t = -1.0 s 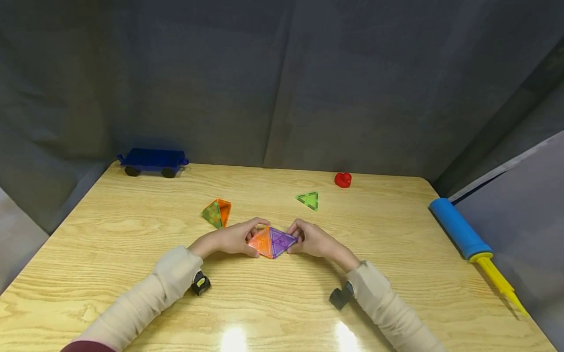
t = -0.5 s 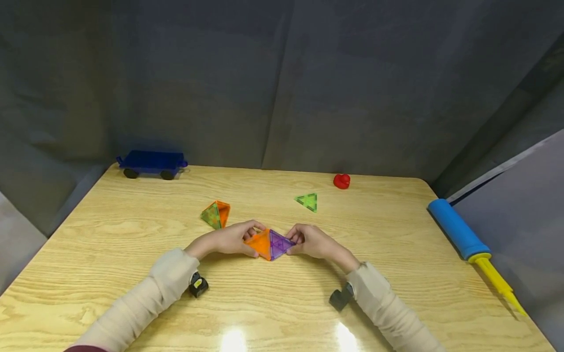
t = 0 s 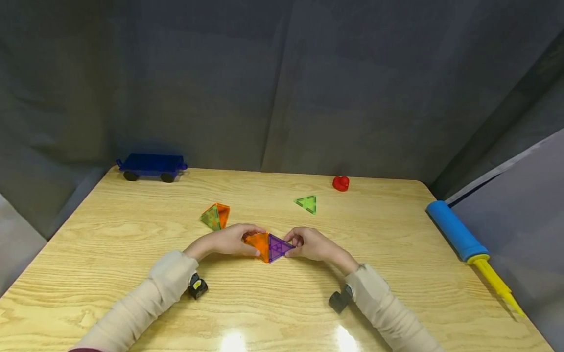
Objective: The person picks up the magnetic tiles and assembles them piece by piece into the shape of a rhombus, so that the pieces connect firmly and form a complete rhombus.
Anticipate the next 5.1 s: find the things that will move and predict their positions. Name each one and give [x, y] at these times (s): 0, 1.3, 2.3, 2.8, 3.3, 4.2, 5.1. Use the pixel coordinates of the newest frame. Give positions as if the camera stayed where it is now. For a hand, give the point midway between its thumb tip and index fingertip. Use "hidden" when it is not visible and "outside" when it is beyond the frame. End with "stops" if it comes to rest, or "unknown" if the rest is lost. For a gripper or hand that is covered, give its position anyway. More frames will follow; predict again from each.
green triangular magnetic tile: [308, 203] [308, 203] [305, 208] [304, 210] [302, 219] [299, 226] [300, 226]
right hand: [294, 247] [305, 226] unknown

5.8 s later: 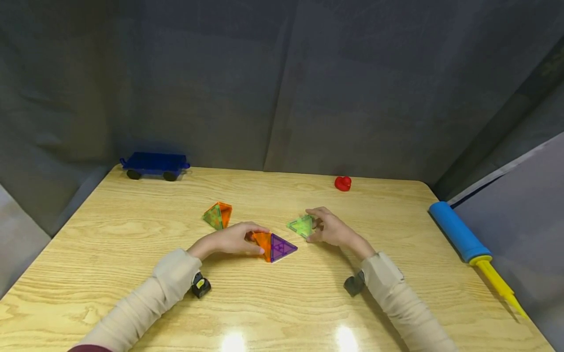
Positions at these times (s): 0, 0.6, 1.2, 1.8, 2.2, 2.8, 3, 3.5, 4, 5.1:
orange triangular magnetic tile: [264, 243] [265, 243] [265, 242] [265, 242] [266, 242] [270, 242] [270, 242] [272, 242] [272, 241] [280, 233]
green triangular magnetic tile: [302, 226] [302, 228] [294, 233] [290, 234] [288, 235] [287, 237] [286, 237] [286, 239] [286, 240] [291, 242]
left hand: [276, 239] [276, 239] [276, 238] [277, 237] [278, 237] [284, 237] [284, 237] [286, 237] [285, 235] [287, 230]
right hand: [315, 224] [314, 228] [306, 228] [301, 229] [300, 228] [296, 231] [295, 232] [291, 236] [290, 237] [294, 238]

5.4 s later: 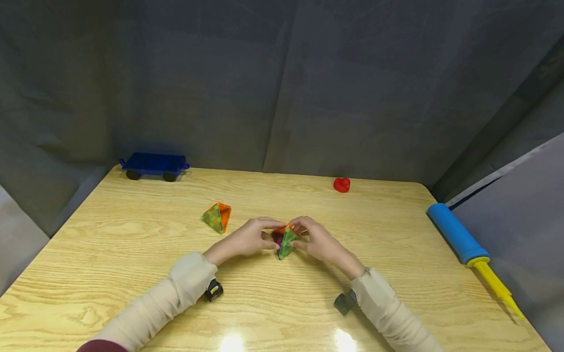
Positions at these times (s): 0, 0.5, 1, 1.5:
left hand: [291, 234] [292, 233] [273, 227] [238, 209]

